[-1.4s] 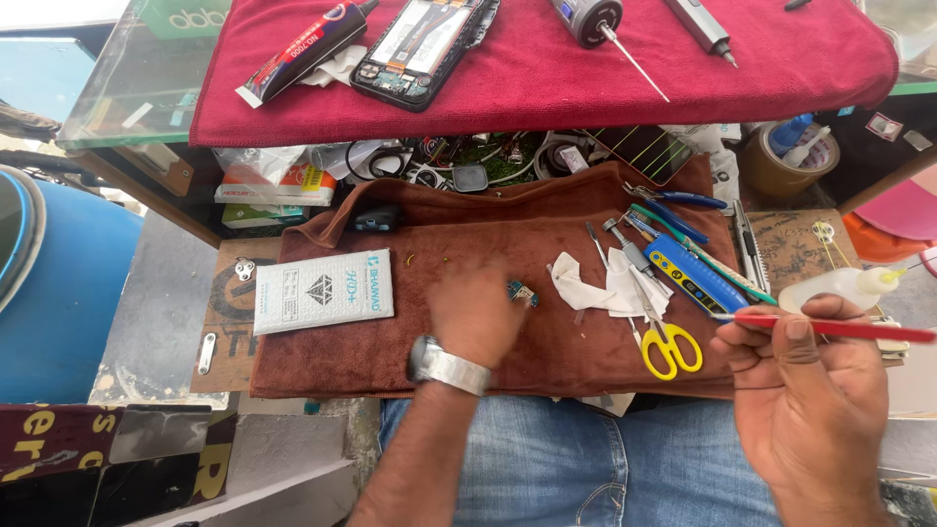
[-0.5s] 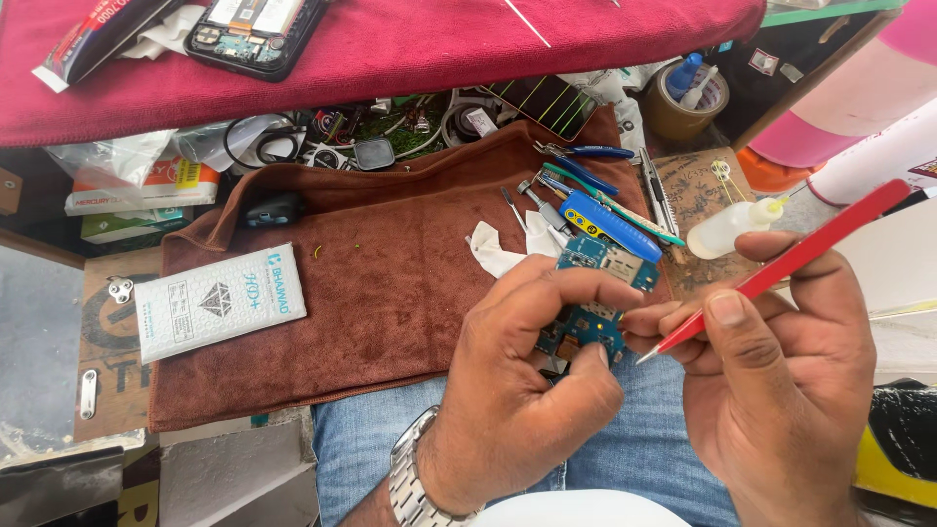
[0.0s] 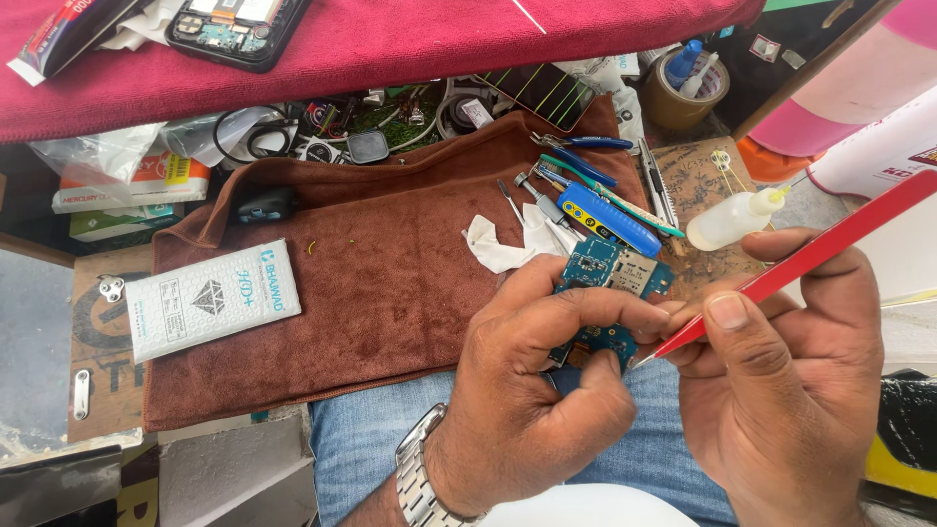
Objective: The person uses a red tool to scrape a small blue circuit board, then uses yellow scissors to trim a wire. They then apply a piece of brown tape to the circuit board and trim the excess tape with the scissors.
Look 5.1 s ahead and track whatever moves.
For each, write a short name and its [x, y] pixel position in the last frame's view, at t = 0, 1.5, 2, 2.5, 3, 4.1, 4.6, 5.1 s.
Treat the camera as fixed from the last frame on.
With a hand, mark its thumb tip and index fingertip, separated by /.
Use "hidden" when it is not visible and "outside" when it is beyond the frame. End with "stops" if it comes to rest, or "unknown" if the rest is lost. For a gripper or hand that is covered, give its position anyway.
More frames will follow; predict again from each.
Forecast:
small blue circuit board: [608, 303] [620, 306] [430, 259] [417, 259] stops
red tweezers: [791, 269] [798, 270] [781, 314] [670, 330] [574, 349] [615, 315] [617, 320] [610, 323]
yellow-handled scissors: [574, 275] [574, 275] [574, 275] [574, 275] [590, 282] [672, 364] stops
left hand: [597, 373]/[648, 323] [625, 367]/[673, 318] [432, 272]/[420, 220] [571, 268]/[616, 274] [602, 306]/[611, 307] [618, 323]/[635, 299] [615, 337]/[637, 314] [605, 341]/[625, 323]
right hand: [731, 305]/[759, 262] [736, 307]/[759, 258] [734, 313]/[751, 306] [627, 322]/[650, 307] [594, 309]/[604, 272] [674, 411]/[622, 341] [671, 408]/[621, 341] [673, 412]/[618, 352]

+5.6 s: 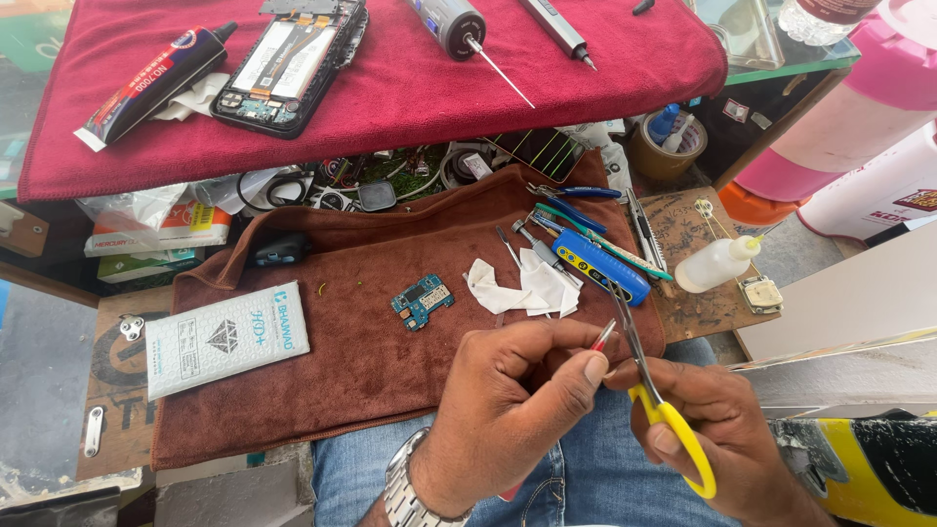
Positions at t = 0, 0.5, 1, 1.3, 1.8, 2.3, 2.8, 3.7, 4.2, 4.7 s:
red tweezers: [593, 353] [564, 424] [563, 419] [569, 421] [569, 420] [563, 418] [554, 402] [556, 396] [574, 401] [581, 402]
yellow-handled scissors: [654, 397] [643, 389] [640, 388] [640, 385] [638, 385] [631, 378] [641, 395] [640, 382] [628, 387] [627, 384]
left hand: [599, 368]/[614, 357] [604, 361]/[612, 354] [600, 354]/[611, 353] [605, 355]/[619, 349] [605, 355]/[618, 350] [600, 354]/[616, 347] [579, 344]/[598, 328] [586, 343]/[602, 331] [591, 342]/[609, 329] [603, 346]/[612, 321]
right hand: [653, 426]/[608, 373] [635, 420]/[599, 355] [632, 420]/[597, 358] [634, 414]/[601, 347] [631, 417]/[597, 349] [621, 407]/[592, 353] [636, 433]/[608, 372] [625, 419]/[605, 358] [603, 415]/[619, 341] [595, 415]/[619, 342]

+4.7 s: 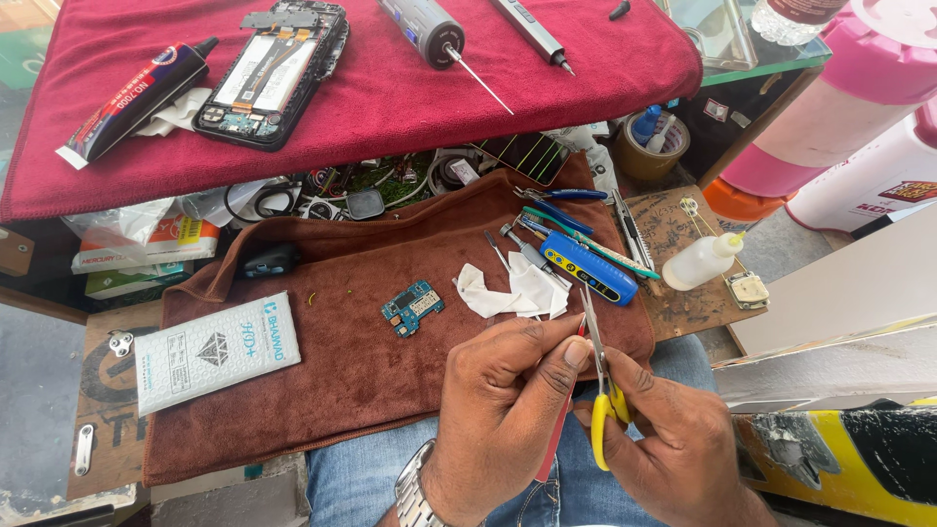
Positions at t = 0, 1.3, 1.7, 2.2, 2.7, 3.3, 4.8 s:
red tweezers: [564, 403] [550, 374] [551, 372] [541, 377] [529, 374] [527, 393] [545, 390]
yellow-handled scissors: [603, 384] [577, 337] [581, 328] [581, 329] [602, 311] [587, 365] [549, 325]
left hand: [584, 347]/[592, 322] [562, 332]/[563, 269] [563, 331]/[565, 272] [558, 331]/[566, 281] [546, 319]/[540, 276] [553, 333]/[563, 306] [562, 328]/[571, 321]
right hand: [582, 415]/[603, 342] [578, 352]/[592, 340] [584, 343]/[595, 327] [582, 343]/[597, 329] [593, 335]/[603, 297] [574, 400]/[580, 333] [618, 343]/[602, 324]

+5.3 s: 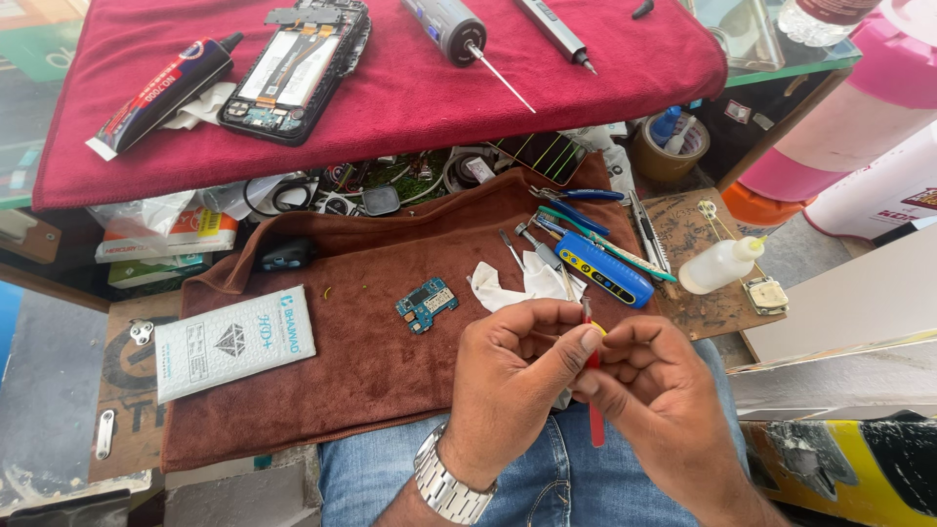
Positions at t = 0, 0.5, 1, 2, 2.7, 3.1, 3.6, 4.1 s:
small blue circuit board: [426, 303] [435, 294] [558, 339] [595, 387] [612, 380] [602, 381] [608, 386] [598, 393]
red tweezers: [593, 378] [606, 404] [722, 407] [729, 452] [730, 446] [728, 442] [731, 446] [751, 451]
left hand: [589, 335]/[590, 323] [437, 313]/[424, 277] [547, 311]/[531, 281] [621, 376]/[593, 322] [625, 381]/[619, 342] [611, 376]/[602, 354] [607, 379]/[602, 370] [595, 377]/[593, 374]
right hand: [598, 375]/[602, 343] [609, 396]/[596, 368] [775, 452]/[714, 397] [700, 434]/[719, 432] [702, 422]/[717, 429] [695, 421]/[714, 425] [695, 429]/[710, 423] [734, 443]/[741, 400]

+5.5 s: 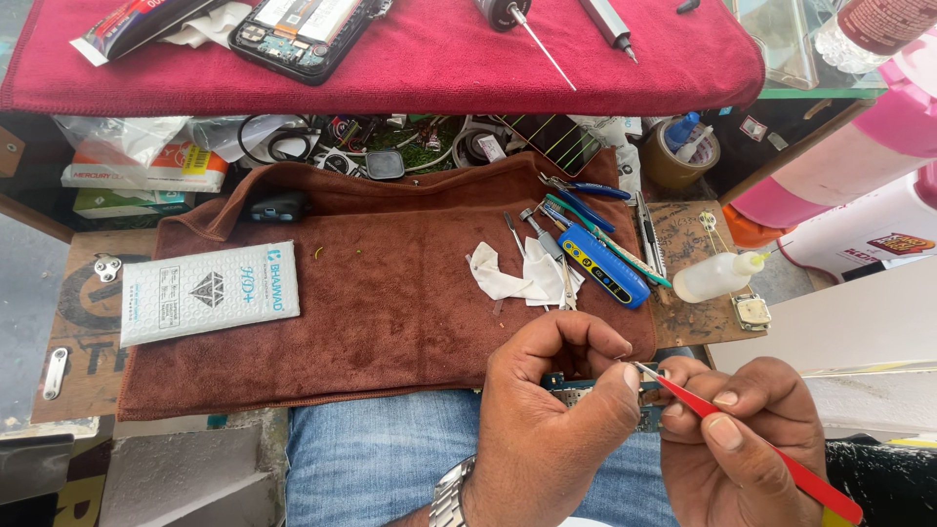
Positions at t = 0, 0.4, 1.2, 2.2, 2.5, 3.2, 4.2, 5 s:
small blue circuit board: [603, 398] [604, 394] [596, 433] [573, 475] [578, 478] [580, 482] [599, 367] [607, 384]
red tweezers: [750, 442] [754, 428] [760, 421] [793, 436] [796, 454] [790, 445] [732, 419] [778, 443]
left hand: [632, 378]/[621, 355] [631, 380]/[618, 348] [642, 369]/[638, 343] [627, 377]/[624, 359] [627, 390]/[623, 372] [636, 369]/[642, 372] [593, 333]/[597, 323] [639, 372]/[630, 338]
right hand: [724, 424]/[734, 410] [733, 406]/[739, 415] [740, 392]/[733, 402] [740, 404]/[751, 372] [736, 429]/[750, 412] [738, 434]/[745, 415] [690, 388]/[694, 381] [727, 418]/[732, 409]

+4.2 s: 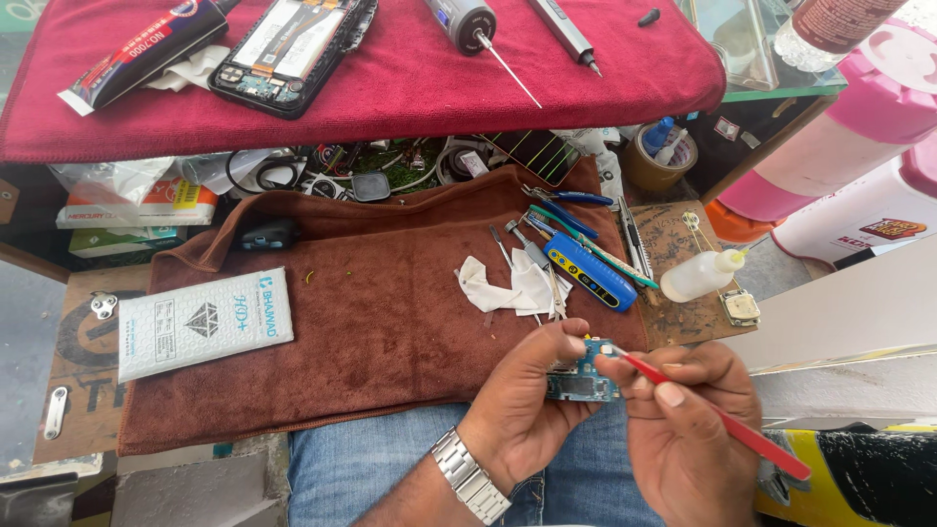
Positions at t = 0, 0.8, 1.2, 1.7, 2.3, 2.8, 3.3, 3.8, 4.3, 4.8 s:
small blue circuit board: [583, 372] [583, 388] [580, 388] [578, 390] [578, 390] [578, 393] [578, 393] [572, 394] [583, 403] [584, 398]
red tweezers: [710, 414] [751, 434] [746, 434] [747, 433] [748, 435] [739, 439] [737, 437] [736, 442] [738, 428] [739, 415]
left hand: [575, 338]/[579, 328] [612, 373]/[603, 341] [612, 375]/[600, 337] [613, 379]/[602, 340] [613, 382]/[600, 337] [607, 379]/[602, 345] [609, 382]/[599, 343] [599, 372]/[593, 343] [616, 389]/[609, 343] [615, 391]/[610, 337]
right hand: [669, 386]/[672, 379] [704, 413]/[707, 404] [696, 410]/[700, 400] [700, 412]/[703, 402] [702, 415]/[705, 406] [698, 417]/[698, 408] [696, 416]/[698, 409] [693, 417]/[695, 403] [657, 400]/[674, 360] [652, 379]/[673, 347]

